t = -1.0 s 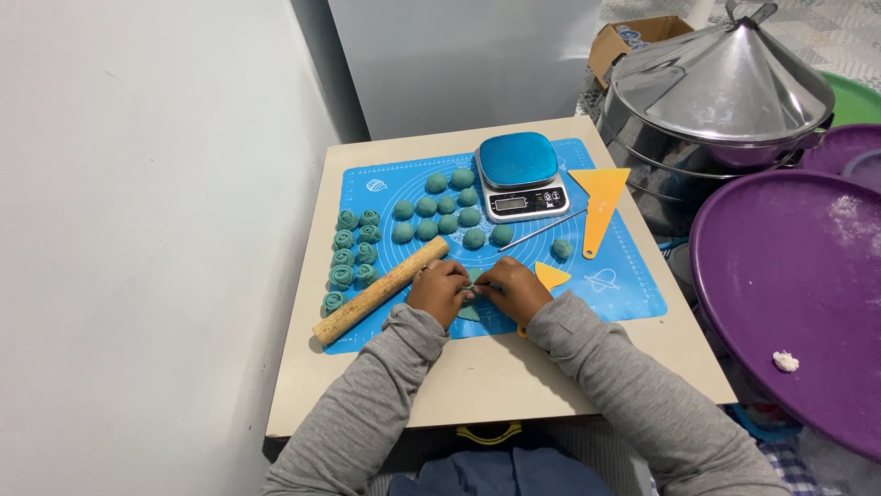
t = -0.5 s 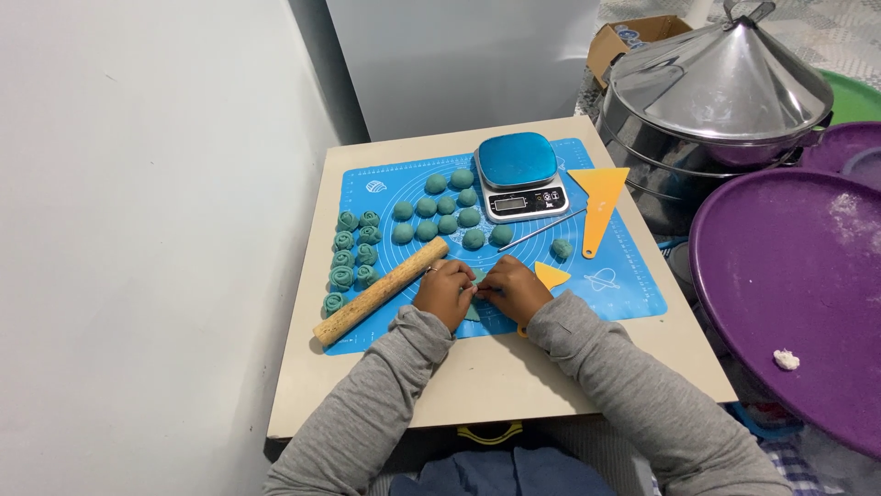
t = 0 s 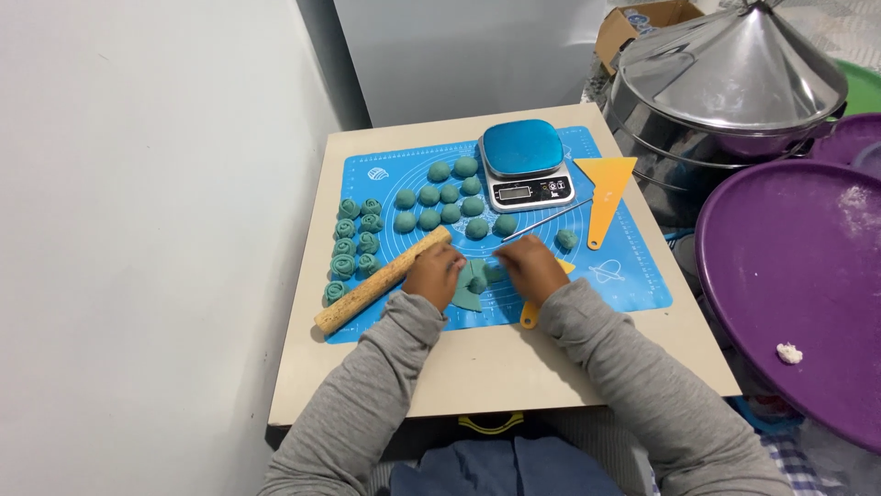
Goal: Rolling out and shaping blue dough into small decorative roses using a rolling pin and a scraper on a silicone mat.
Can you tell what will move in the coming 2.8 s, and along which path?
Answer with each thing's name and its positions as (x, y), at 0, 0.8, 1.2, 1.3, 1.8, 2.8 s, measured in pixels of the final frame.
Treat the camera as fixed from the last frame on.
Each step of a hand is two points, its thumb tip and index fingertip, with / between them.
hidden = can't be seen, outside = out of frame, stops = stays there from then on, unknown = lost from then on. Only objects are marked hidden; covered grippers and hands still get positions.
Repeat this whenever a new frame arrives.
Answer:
right hand: (501, 262)/(495, 259) (490, 273)/(486, 261) (489, 275)/(484, 262) (488, 275)/(484, 259) (487, 268)/(482, 266) (492, 280)/(485, 269)

